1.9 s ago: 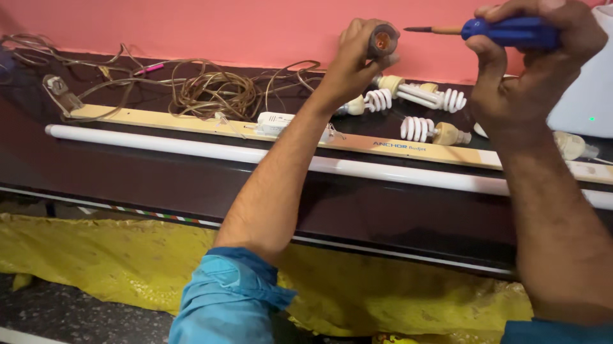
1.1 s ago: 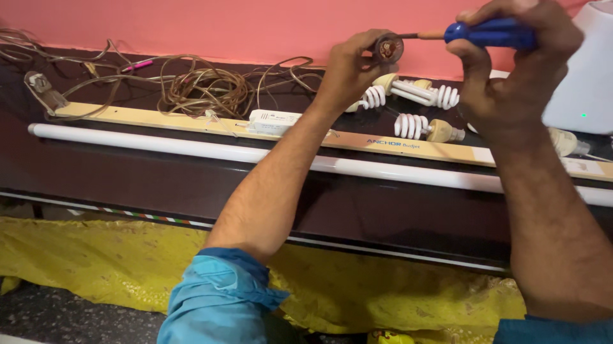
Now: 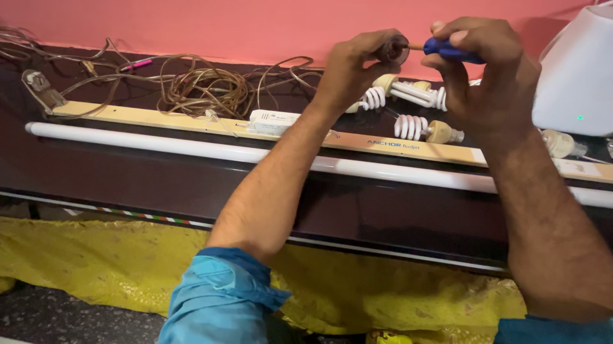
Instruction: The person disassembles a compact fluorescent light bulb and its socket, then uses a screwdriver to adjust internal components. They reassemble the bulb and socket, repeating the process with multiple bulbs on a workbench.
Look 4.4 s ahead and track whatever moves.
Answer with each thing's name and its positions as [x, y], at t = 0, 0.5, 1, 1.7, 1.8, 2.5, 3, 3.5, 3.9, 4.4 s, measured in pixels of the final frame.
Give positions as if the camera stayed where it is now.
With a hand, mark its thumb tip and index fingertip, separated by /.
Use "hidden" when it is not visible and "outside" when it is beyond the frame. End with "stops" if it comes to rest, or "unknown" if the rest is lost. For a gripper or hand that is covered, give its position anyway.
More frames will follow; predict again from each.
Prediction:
dark bulb socket: [394, 50] [387, 44] [376, 54] [380, 44] [380, 44] [382, 42] [382, 43] [382, 45] [381, 43] [381, 39]
blue-handled screwdriver: [439, 48] [432, 49] [434, 51] [436, 51] [436, 52] [423, 56] [423, 59] [418, 61] [419, 58] [451, 44]
left hand: [401, 67]/[402, 36] [399, 59]/[396, 30] [384, 57]/[378, 35] [393, 54]/[370, 36] [393, 53]/[369, 35] [395, 53]/[373, 34] [396, 54]/[374, 33] [395, 55]/[373, 36] [395, 55]/[372, 36] [390, 54]/[374, 30]
right hand: [426, 54]/[469, 41] [415, 52]/[455, 41] [424, 56]/[462, 37] [422, 64]/[473, 38] [422, 63]/[473, 39] [411, 65]/[450, 52] [410, 73]/[454, 57] [402, 77]/[439, 64] [402, 71]/[445, 58] [448, 62]/[494, 34]

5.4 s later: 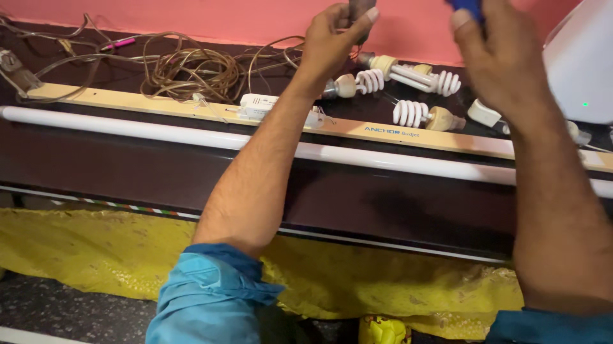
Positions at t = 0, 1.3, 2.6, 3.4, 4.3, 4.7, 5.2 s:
dark bulb socket: [361, 13] [403, 31] [417, 42] [378, 25] [374, 22] stops
blue-handled screwdriver: [466, 7] [494, 21] [461, 46] [375, 174] [395, 101] [444, 43] [452, 83]
left hand: [373, 15]/[369, 15] [404, 49]/[406, 19] [409, 43]/[403, 31] [363, 9]/[360, 32] [358, 17]/[357, 20] [351, 20]/[351, 21] [349, 20]/[349, 24]
right hand: [456, 17]/[465, 20] [472, 5]/[477, 23] [428, 34]/[422, 42] [370, 199]/[349, 173] [392, 129]/[378, 95] [437, 60]/[432, 36] [439, 126]/[443, 85]

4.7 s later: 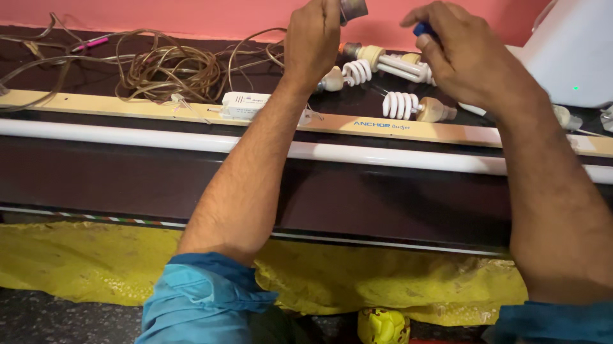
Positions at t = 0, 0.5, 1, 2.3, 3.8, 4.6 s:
dark bulb socket: [351, 9] [350, 11] [343, 12] [359, 22] [368, 32] [362, 16]
blue-handled screwdriver: [423, 31] [435, 71] [402, 66] [405, 108] stops
spiral CFL bulb with cream base: [419, 108] [417, 106] [405, 90] [400, 87] stops
left hand: [330, 10]/[331, 11] [329, 10]/[328, 14] [325, 9]/[326, 12] [342, 7]/[345, 24] [348, 12]/[344, 42] outside/[353, 38]
right hand: [418, 48]/[412, 24] [425, 115]/[427, 73] [403, 80]/[394, 53] [392, 55]/[395, 37] [382, 43]/outside [423, 220]/[430, 209]

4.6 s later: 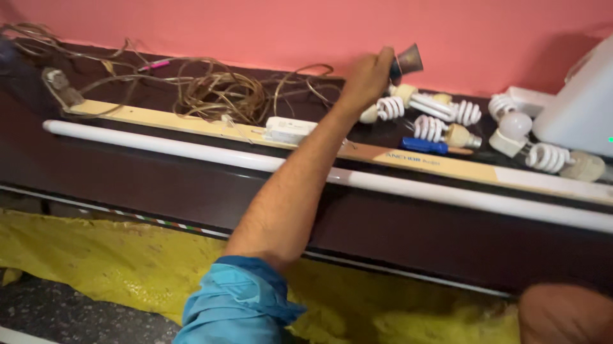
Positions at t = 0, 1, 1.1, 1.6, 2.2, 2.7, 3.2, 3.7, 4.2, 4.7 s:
dark bulb socket: [405, 62] [423, 79] [423, 80] [422, 79] [423, 87] [422, 86] [420, 86] [422, 84] [418, 88] [418, 87]
left hand: [389, 44]/[395, 80] [412, 54]/[396, 86] [411, 59]/[398, 85] [402, 67]/[416, 45] [413, 86]/[407, 81] [408, 92]/[403, 87] [413, 90]/[404, 86] [409, 94]/[402, 91] stops
right hand: [457, 253]/[464, 244] [423, 94]/[432, 66] [422, 92]/[432, 71] [435, 84]/[437, 67] [440, 76]/[433, 96] [426, 82]/[430, 71] [426, 101]/[423, 73] [420, 89]/[428, 75] [421, 110]/[427, 70] [437, 95]/[441, 94]

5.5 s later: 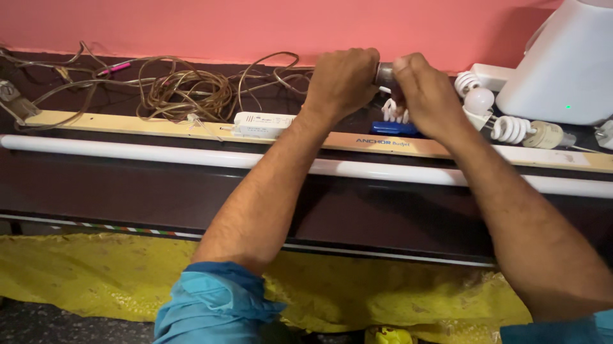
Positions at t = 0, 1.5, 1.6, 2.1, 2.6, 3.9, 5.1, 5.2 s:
dark bulb socket: [385, 75] [385, 67] [385, 68] [379, 71] [377, 74] [390, 67] [373, 77] [374, 80]
spiral CFL bulb with cream base: [399, 112] [399, 112] [399, 112] [399, 112] [399, 112] [399, 112] [420, 112] [419, 111]
left hand: [372, 76]/[367, 71] [371, 75]/[364, 69] [374, 75]/[365, 69] [375, 80]/[366, 69] [380, 82]/[375, 68] [392, 86]/[398, 46] [378, 97]/[379, 68] [377, 100]/[380, 70]
right hand: [397, 63]/[398, 76] [381, 79]/[397, 55] [381, 78]/[396, 62] [374, 82]/[387, 61] [369, 94]/[387, 62] [396, 69]/[392, 55] [410, 119]/[412, 97] [410, 118]/[411, 95]

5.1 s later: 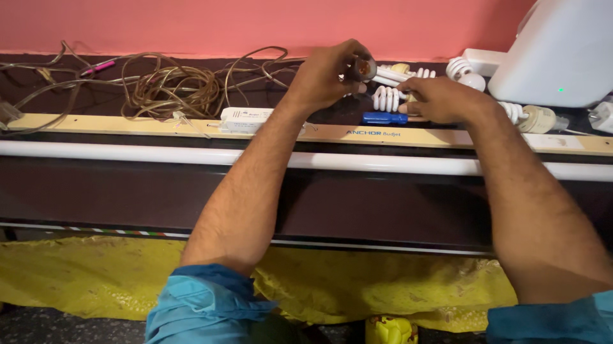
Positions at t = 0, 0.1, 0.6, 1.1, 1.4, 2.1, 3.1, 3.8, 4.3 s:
dark bulb socket: [361, 68] [362, 70] [356, 62] [369, 66] [372, 71] [358, 65] [341, 59] [343, 53] [342, 50]
spiral CFL bulb with cream base: [404, 100] [404, 100] [408, 62] [418, 35] [407, 33] [394, 52] [377, 61] [373, 60] [382, 54]
left hand: [366, 87]/[366, 58] [366, 91]/[368, 60] [367, 81]/[362, 54] [378, 87]/[372, 61] [383, 90]/[376, 64] [382, 77]/[371, 59] [353, 61]/[347, 46] [351, 58]/[345, 41] [344, 62]/[340, 37]
right hand: [400, 109]/[402, 87] [400, 108]/[401, 85] [415, 61]/[412, 55] [424, 30]/[421, 21] [408, 39]/[418, 21] [393, 65]/outside [385, 77]/[399, 53] [380, 81]/[381, 45] [380, 72]/[389, 34]

